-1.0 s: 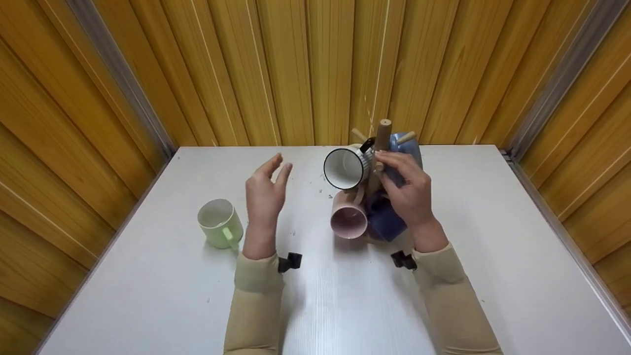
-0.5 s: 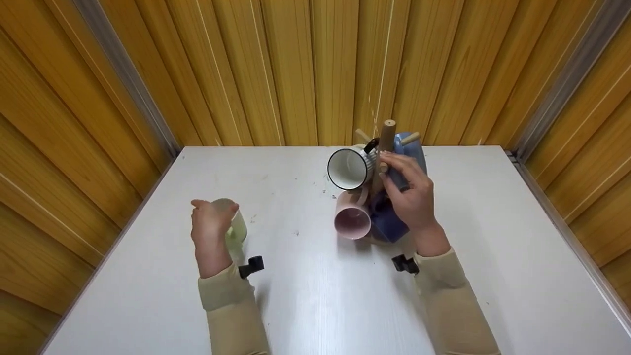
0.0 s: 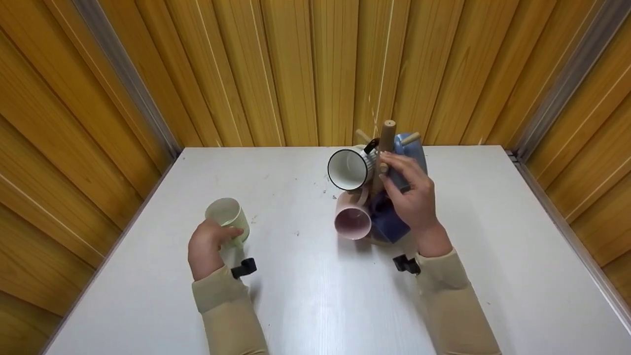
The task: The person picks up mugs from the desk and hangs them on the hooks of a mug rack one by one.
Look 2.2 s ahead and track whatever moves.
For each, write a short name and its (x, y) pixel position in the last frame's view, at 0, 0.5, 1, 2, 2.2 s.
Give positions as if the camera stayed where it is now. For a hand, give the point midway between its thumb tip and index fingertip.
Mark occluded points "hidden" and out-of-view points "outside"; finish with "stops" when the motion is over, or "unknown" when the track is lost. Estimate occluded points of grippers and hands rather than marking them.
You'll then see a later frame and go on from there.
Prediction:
light green ribbed mug: (228, 222) (238, 220) (243, 214) (305, 212) (323, 219)
left hand: (237, 236) (231, 242) (232, 210) (293, 205) (308, 209)
right hand: (387, 168) (387, 169) (389, 169) (373, 197) (353, 218)

